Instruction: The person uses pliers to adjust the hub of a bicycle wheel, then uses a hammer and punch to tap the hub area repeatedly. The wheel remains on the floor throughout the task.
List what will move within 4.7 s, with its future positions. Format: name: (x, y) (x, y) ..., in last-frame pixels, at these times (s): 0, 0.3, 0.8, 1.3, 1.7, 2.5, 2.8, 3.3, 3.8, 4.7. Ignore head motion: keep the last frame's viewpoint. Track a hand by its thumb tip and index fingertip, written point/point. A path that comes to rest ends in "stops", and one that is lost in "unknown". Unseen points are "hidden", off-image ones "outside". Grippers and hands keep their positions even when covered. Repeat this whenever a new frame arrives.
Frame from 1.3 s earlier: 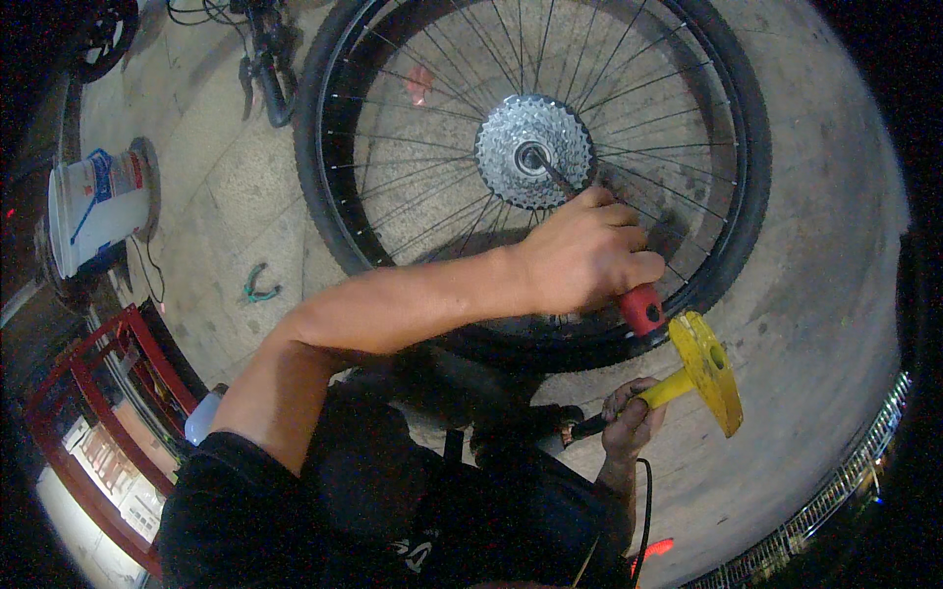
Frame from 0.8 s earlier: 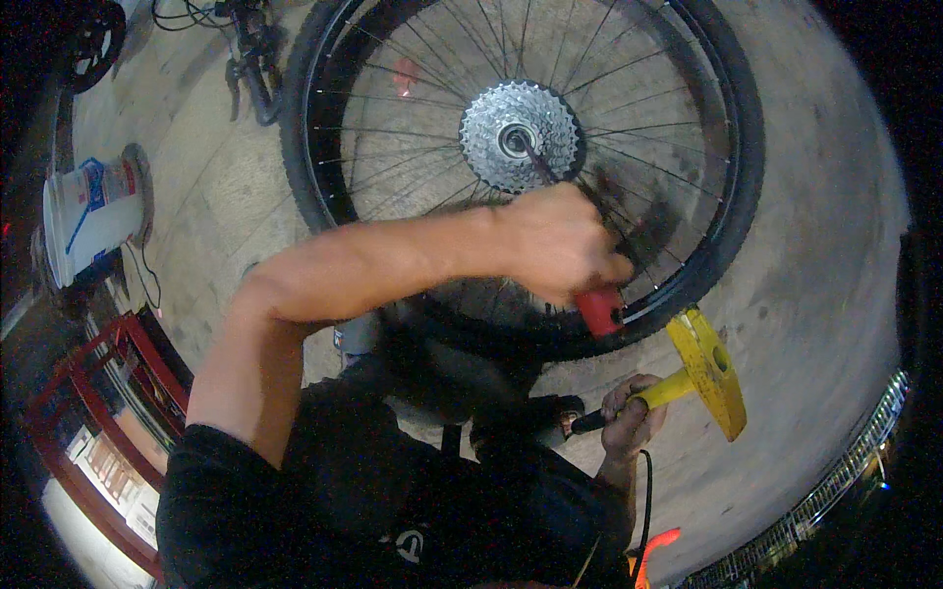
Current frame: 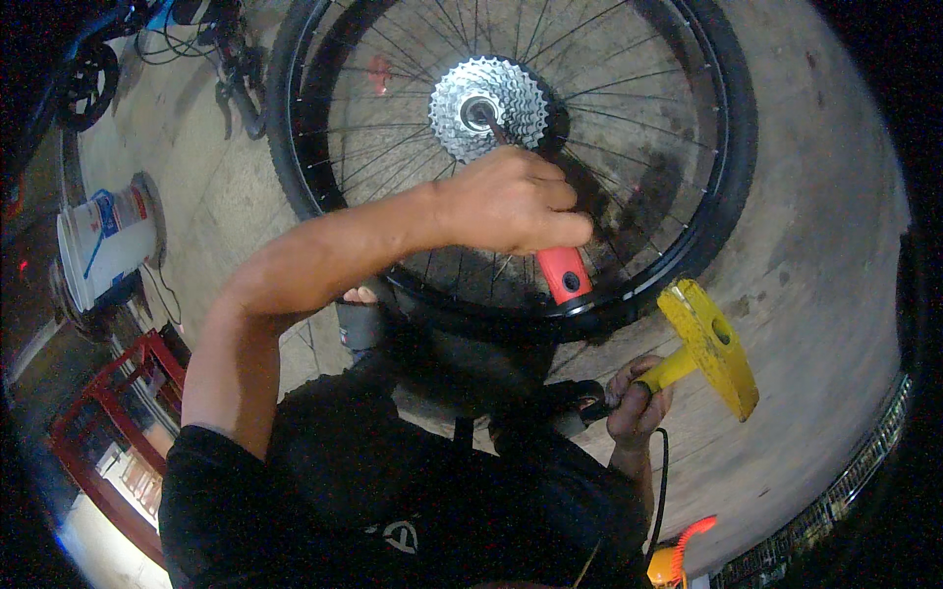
red-handled screwdriver: (535, 221) (545, 218) (573, 202) (557, 214) (563, 208) (562, 222) (563, 330) (531, 362) (520, 359) (526, 332)
yellow hammer with black grip: (670, 370) (664, 368) (671, 376) (652, 381) (650, 394) (663, 371) (707, 355) (700, 350) (687, 344) (668, 349)
left hand: (551, 238)/(556, 225) (555, 230)/(564, 220) (587, 216)/(584, 206) (566, 229)/(572, 217) (569, 220)/(573, 210) (567, 249)/(581, 224) (568, 351)/(582, 320) (528, 384)/(554, 350) (520, 376)/(541, 351) (509, 352)/(534, 328)
right hand: (635, 379)/(634, 367) (629, 378)/(627, 368) (642, 383)/(635, 373) (631, 388)/(626, 371) (610, 377)/(609, 368) (628, 381)/(626, 359) (702, 371)/(693, 336) (710, 338)/(716, 339) (695, 333)/(713, 331) (574, 228)/(574, 213)

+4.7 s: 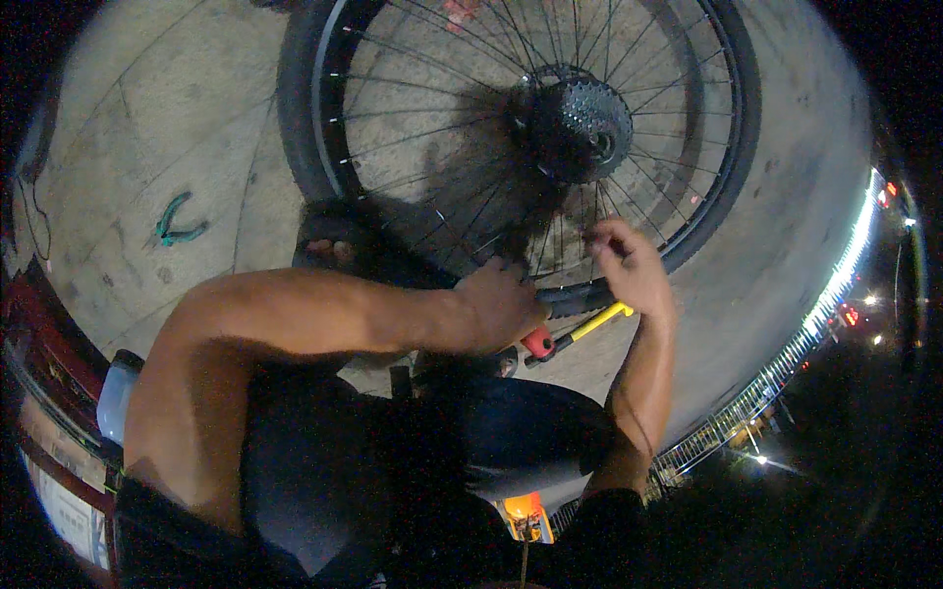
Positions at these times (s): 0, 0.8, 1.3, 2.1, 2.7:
red-handled screwdriver: (522, 317) (591, 289) (648, 252) (688, 219) (694, 212)
left hand: (506, 333)/(525, 313) (556, 310)/(582, 274) (564, 337)/(564, 310) (537, 352)/(542, 323) (530, 359)/(534, 334)
right hand: (593, 248)/(593, 234) (605, 315)/(623, 278) (654, 302)/(683, 286) (705, 257)/(738, 236) (712, 236)/(746, 226)

